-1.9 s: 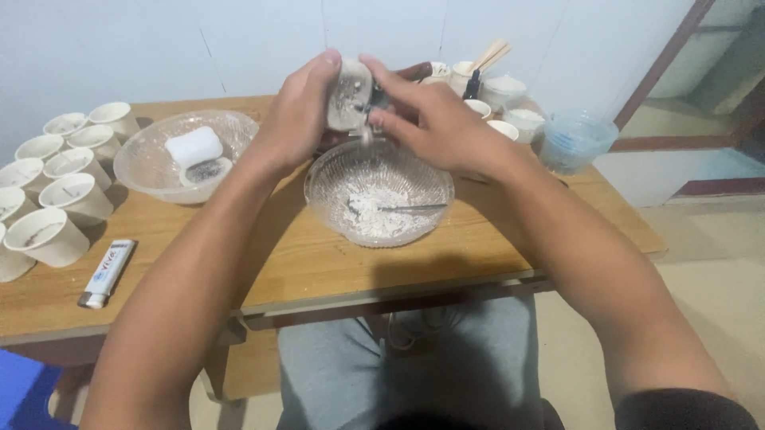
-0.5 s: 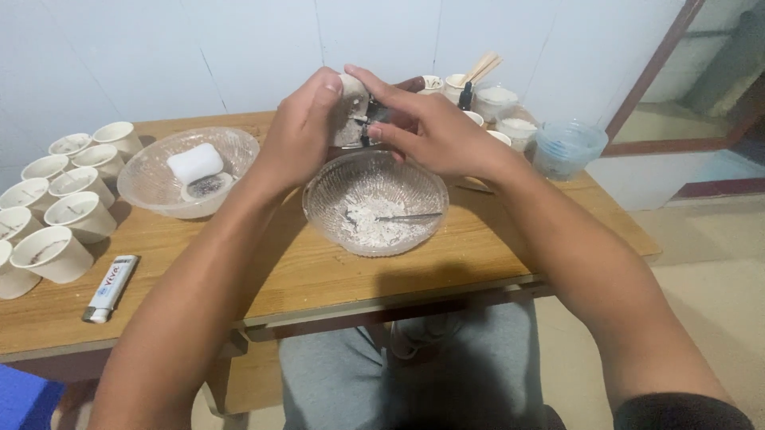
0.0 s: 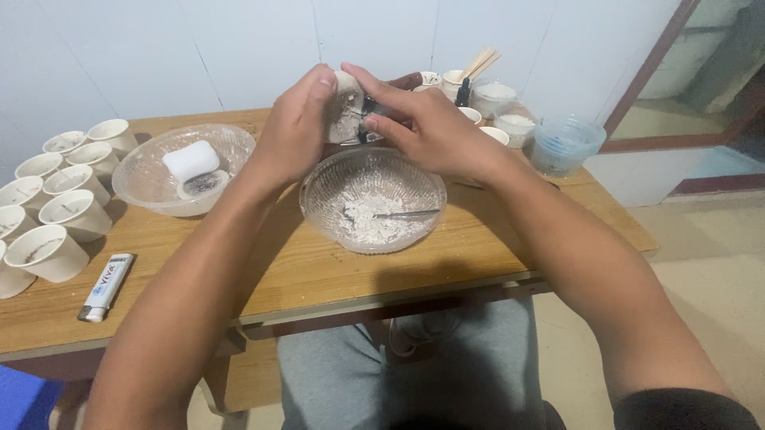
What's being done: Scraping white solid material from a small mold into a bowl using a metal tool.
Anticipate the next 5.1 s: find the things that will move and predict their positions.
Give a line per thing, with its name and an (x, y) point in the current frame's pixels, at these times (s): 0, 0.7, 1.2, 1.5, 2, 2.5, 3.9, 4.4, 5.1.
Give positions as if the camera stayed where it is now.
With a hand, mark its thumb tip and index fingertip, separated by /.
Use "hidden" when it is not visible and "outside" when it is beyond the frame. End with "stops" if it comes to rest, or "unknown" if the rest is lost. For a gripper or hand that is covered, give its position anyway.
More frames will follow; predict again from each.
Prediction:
left hand: (326, 72)/(345, 106) (324, 67)/(356, 101) (322, 69)/(354, 96) (323, 65)/(358, 97) (320, 66)/(351, 103) (321, 64)/(351, 103) (331, 68)/(364, 101) (343, 78)/(373, 110) (342, 77)/(366, 107)
right hand: (368, 122)/(347, 62) (371, 116)/(348, 66) (371, 114)/(348, 66) (372, 114)/(350, 70) (368, 114)/(350, 71) (369, 111)/(349, 69) (365, 127)/(351, 67) (369, 138)/(345, 85) (370, 130)/(349, 72)

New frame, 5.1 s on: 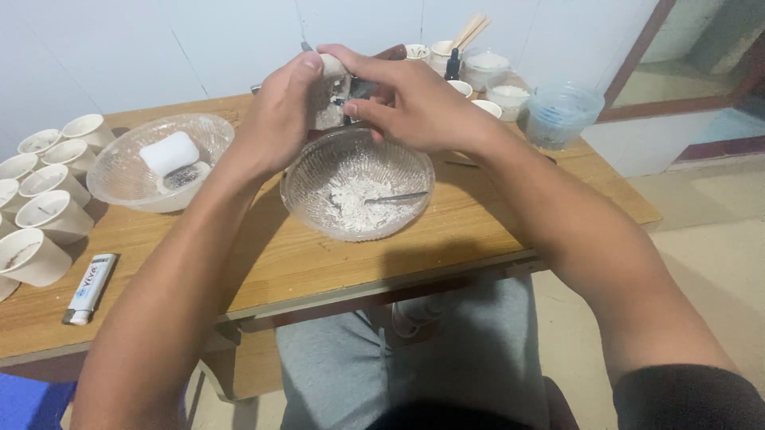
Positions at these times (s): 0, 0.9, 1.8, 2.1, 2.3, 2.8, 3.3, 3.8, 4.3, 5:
small metal scraping tool: (341, 103) (343, 98) (339, 95) (338, 94) (336, 95) (350, 99) (354, 99) (354, 111) (352, 121) (350, 119)
left hand: (309, 52)/(342, 85) (306, 54)/(344, 85) (307, 56)/(357, 82) (306, 57)/(329, 99) (302, 56)/(345, 84) (346, 123)/(312, 72) (332, 81)/(323, 45) (326, 82)/(327, 62) (312, 79)/(326, 78) (304, 70)/(324, 96)
right hand: (348, 109)/(321, 47) (347, 99)/(319, 53) (349, 99)/(322, 59) (348, 98)/(323, 68) (344, 100)/(319, 69) (344, 106)/(335, 75) (364, 104)/(353, 101) (362, 118)/(356, 106) (364, 128)/(349, 82) (360, 127)/(342, 74)

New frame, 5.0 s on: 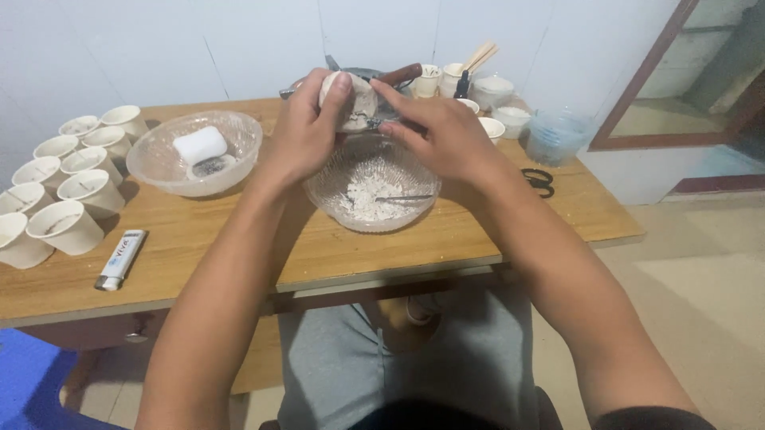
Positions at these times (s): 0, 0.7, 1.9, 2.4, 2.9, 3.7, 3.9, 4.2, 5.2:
gray-white hollowed wax block (mold): (354, 102) (353, 110) (353, 111) (351, 111) (355, 113) (362, 119) (361, 122) (359, 117) (359, 116)
left hand: (345, 76)/(356, 101) (344, 80)/(346, 110) (345, 85)/(336, 110) (341, 81)/(340, 112) (347, 85)/(351, 111) (360, 93)/(362, 120) (362, 94)/(362, 122) (352, 85)/(359, 109) (361, 93)/(359, 118)
right hand: (384, 131)/(372, 83) (384, 120)/(368, 89) (379, 132)/(368, 92) (378, 130)/(367, 93) (377, 140)/(361, 84) (380, 141)/(365, 89) (382, 131)/(365, 93) (376, 144)/(366, 89) (376, 135)/(360, 86)

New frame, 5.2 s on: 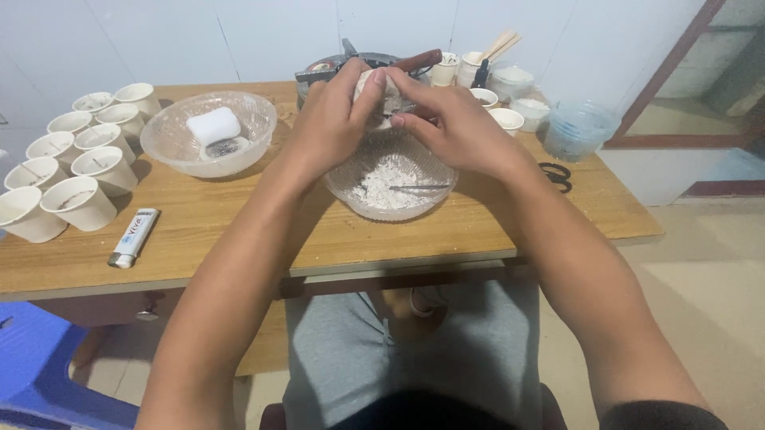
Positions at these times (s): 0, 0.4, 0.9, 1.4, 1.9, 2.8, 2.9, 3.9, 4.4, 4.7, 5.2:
gray-white hollowed wax block (mold): (379, 99) (375, 101) (372, 90) (355, 84) (361, 87) (367, 97) (366, 97) (361, 87) (361, 88) (363, 92) (364, 96)
small metal scraping tool: (390, 117) (388, 119) (389, 107) (393, 102) (392, 98) (389, 108) (385, 108) (397, 97) (399, 99) (398, 103) (398, 112)
left hand: (382, 74)/(378, 101) (381, 67)/(396, 79) (372, 57)/(386, 78) (354, 37)/(363, 56) (348, 35)/(354, 53) (353, 43)/(356, 68) (355, 41)/(359, 64) (344, 35)/(379, 82) (345, 34)/(379, 87) (347, 37)/(387, 87) (349, 37)/(388, 94)
right hand: (394, 120)/(380, 68) (396, 123)/(386, 59) (398, 112)/(393, 122) (407, 111)/(397, 109) (405, 111)/(393, 108) (402, 116)/(386, 125) (401, 118)/(386, 127) (407, 101)/(419, 125) (408, 106)/(426, 132) (407, 112)/(425, 136) (408, 119)/(412, 145)

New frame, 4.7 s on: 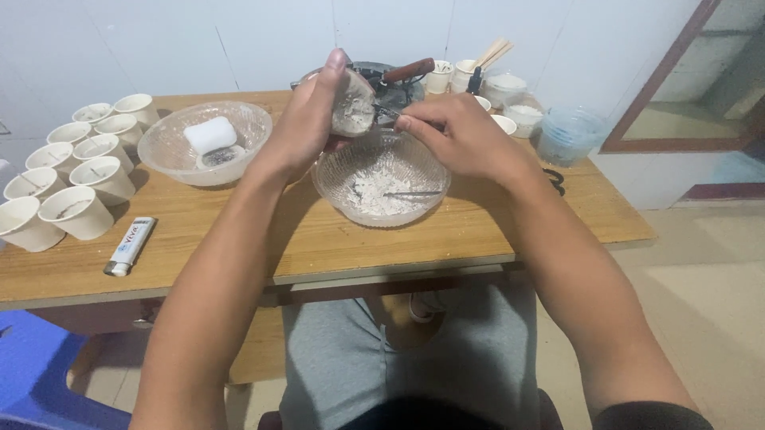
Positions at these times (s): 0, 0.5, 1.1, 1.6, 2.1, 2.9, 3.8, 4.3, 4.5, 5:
small metal scraping tool: (388, 113) (389, 122) (383, 117) (381, 118) (380, 122) (380, 112) (386, 120) (380, 109) (376, 108) (374, 106)
left hand: (334, 52)/(377, 99) (337, 52)/(379, 105) (338, 55)/(378, 124) (338, 55)/(388, 117) (339, 56)/(387, 120) (337, 49)/(385, 100) (337, 66)/(368, 72) (334, 56)/(377, 110) (336, 55)/(368, 113) (332, 55)/(345, 74)
right hand: (398, 123)/(416, 146) (399, 129)/(404, 154) (393, 124)/(417, 145) (390, 128)/(420, 144) (391, 129)/(420, 145) (393, 125)/(387, 139) (401, 123)/(391, 119) (400, 114)/(403, 126) (396, 116)/(394, 102) (395, 114)/(390, 104)

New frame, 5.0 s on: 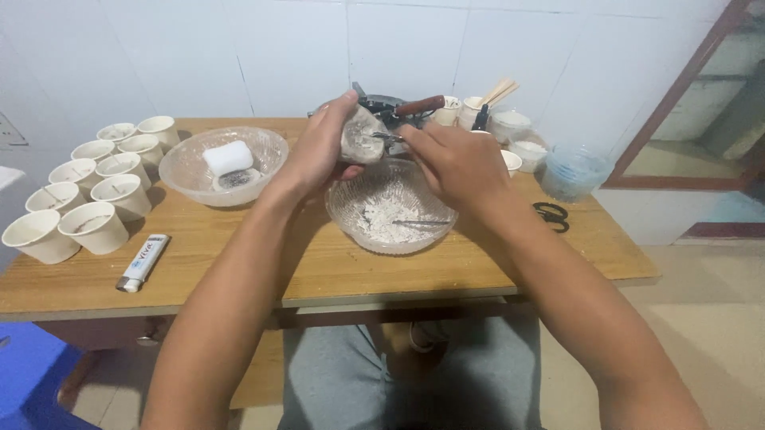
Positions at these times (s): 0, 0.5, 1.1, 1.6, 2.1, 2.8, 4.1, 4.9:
gray-white hollowed wax block (mold): (362, 135) (370, 131) (380, 138) (377, 142) (381, 143) (374, 130) (377, 128) (381, 127)
small metal scraping tool: (388, 137) (391, 147) (387, 148) (393, 149) (392, 156) (390, 141) stops
left hand: (354, 90)/(363, 107) (358, 114)/(387, 113) (367, 98)/(404, 128) (369, 103)/(391, 130) (368, 99)/(408, 146) (368, 88)/(385, 121) (359, 89)/(387, 131) (367, 95)/(386, 124)
right hand: (409, 146)/(404, 137) (408, 143)/(402, 150) (401, 155)/(399, 114) (404, 157)/(401, 113) (405, 163)/(392, 118) (402, 147)/(391, 117) (404, 150)/(389, 116) (402, 150)/(390, 105)

